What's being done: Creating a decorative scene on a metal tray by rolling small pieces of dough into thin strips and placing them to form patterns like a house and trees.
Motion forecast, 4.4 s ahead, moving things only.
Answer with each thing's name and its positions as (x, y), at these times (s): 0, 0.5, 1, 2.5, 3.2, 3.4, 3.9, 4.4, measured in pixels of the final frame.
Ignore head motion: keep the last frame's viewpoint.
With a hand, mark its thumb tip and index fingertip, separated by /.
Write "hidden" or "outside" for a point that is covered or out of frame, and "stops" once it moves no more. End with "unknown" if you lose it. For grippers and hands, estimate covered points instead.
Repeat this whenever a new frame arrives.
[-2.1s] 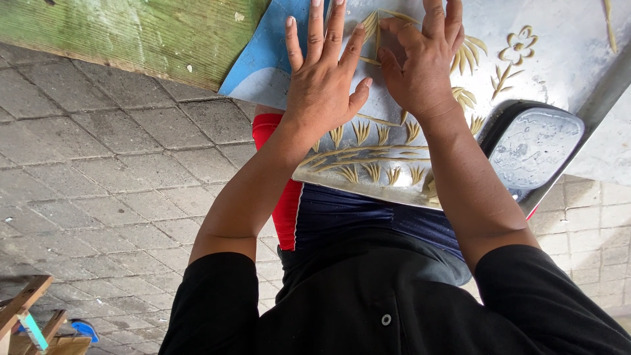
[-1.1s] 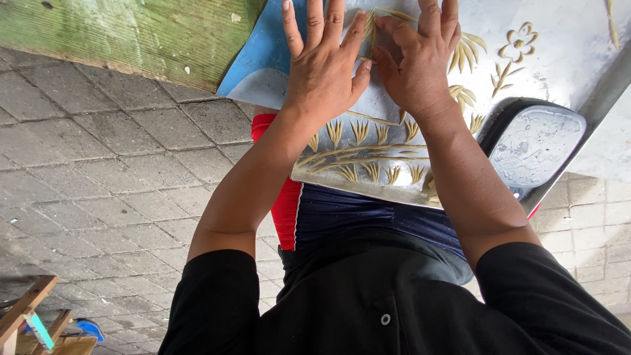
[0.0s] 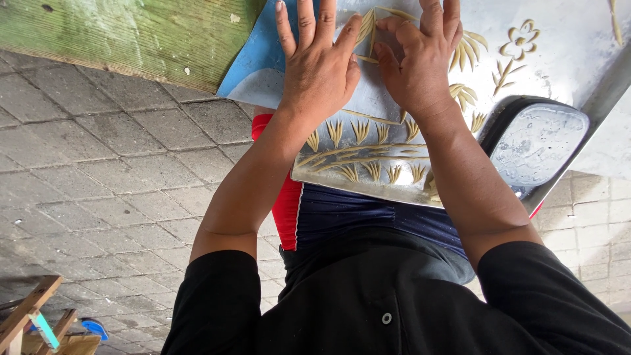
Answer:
left hand: (350, 56)/(359, 18) (351, 55)/(362, 16) (336, 64)/(347, 18) (339, 44)/(340, 25) (346, 59)/(353, 27) stops
right hand: (380, 45)/(381, 22) (377, 43)/(381, 20) (413, 36)/(414, 15) (414, 158)/(421, 147) (364, 65)/(374, 35) (364, 66)/(374, 34) (358, 67)/(374, 33) (357, 70)/(372, 35)

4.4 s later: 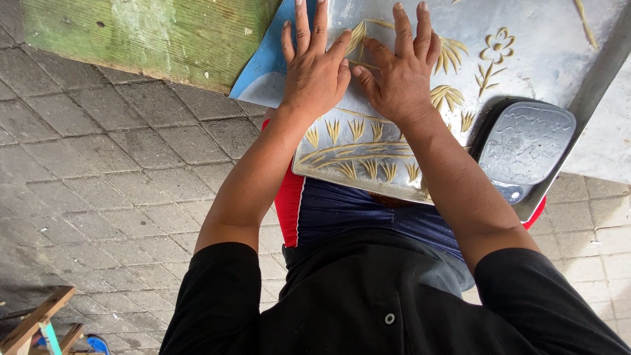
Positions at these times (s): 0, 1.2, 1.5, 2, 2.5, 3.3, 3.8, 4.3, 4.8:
left hand: (345, 63)/(351, 33) (343, 63)/(350, 32) (342, 64)/(349, 32) (327, 79)/(332, 50) (418, 196)/(425, 176) (440, 181)/(442, 159) (437, 177)/(441, 155) (435, 181)/(435, 163) (436, 185)/(433, 166)
right hand: (351, 67)/(365, 40) (360, 50)/(368, 33) (364, 48)/(370, 32) (399, 37)/(403, 19) (446, 183)/(450, 174) (447, 169)/(452, 174) (447, 165)/(452, 167) (465, 160)/(465, 159) (457, 171)/(453, 164)

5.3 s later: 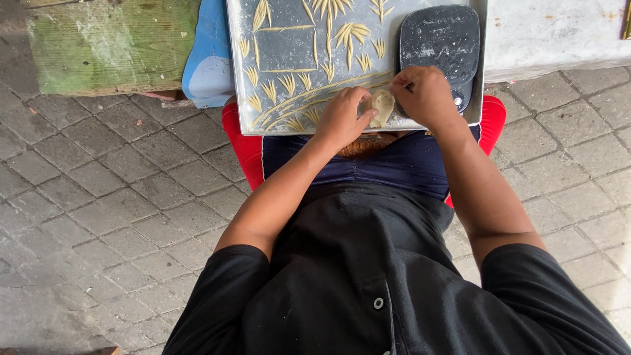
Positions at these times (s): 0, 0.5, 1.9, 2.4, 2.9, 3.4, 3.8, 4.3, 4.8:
small thin dough strip: (392, 85) (381, 115) hidden hidden hidden (337, 111) (336, 106) (334, 100) (295, 82)
left hand: (375, 113)/(367, 98) (363, 118)/(364, 109) (337, 95)/(359, 93) (382, 93)/(422, 56) (352, 105)/(384, 55) (276, 70)/(362, 36) (313, 97)/(358, 48) (267, 80)/(340, 31) (239, 78)/(279, 22)
right hand: (397, 85)/(397, 85) (380, 116)/(382, 115) (403, 95)/(395, 96) (419, 67)/(460, 33) (405, 74)/(440, 17) (391, 63)/(365, 47) (338, 63)/(362, 7) (381, 16)/outside (304, 85)/(305, 80)

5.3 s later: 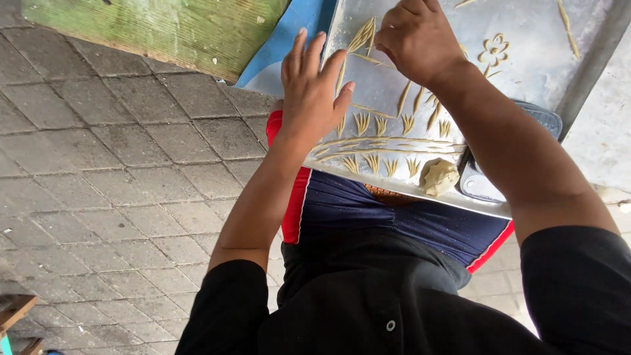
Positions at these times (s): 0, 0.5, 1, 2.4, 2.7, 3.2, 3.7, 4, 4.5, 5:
small thin dough strip: (388, 111) (383, 70) (378, 32) (369, 46) (370, 46) (371, 47) (370, 47) (369, 48) (369, 48) (358, 48)
left hand: (351, 85)/(344, 57) (359, 89)/(354, 58) (361, 84)/(354, 49) (360, 90)/(361, 54) (359, 89)/(361, 54) (357, 86)/(355, 56) (350, 77)/(344, 60) (350, 78)/(345, 59) (351, 77)/(345, 56) (345, 77)/(340, 58)
right hand: (378, 41)/(380, 42) (375, 30)/(378, 41) (385, 27)/(380, 30) (369, 31)/(371, 38) (384, 39)/(380, 38) (378, 33)/(378, 29) (376, 32)/(377, 33) (374, 33)/(376, 35) (374, 33)/(378, 40) (356, 42)/(362, 45)

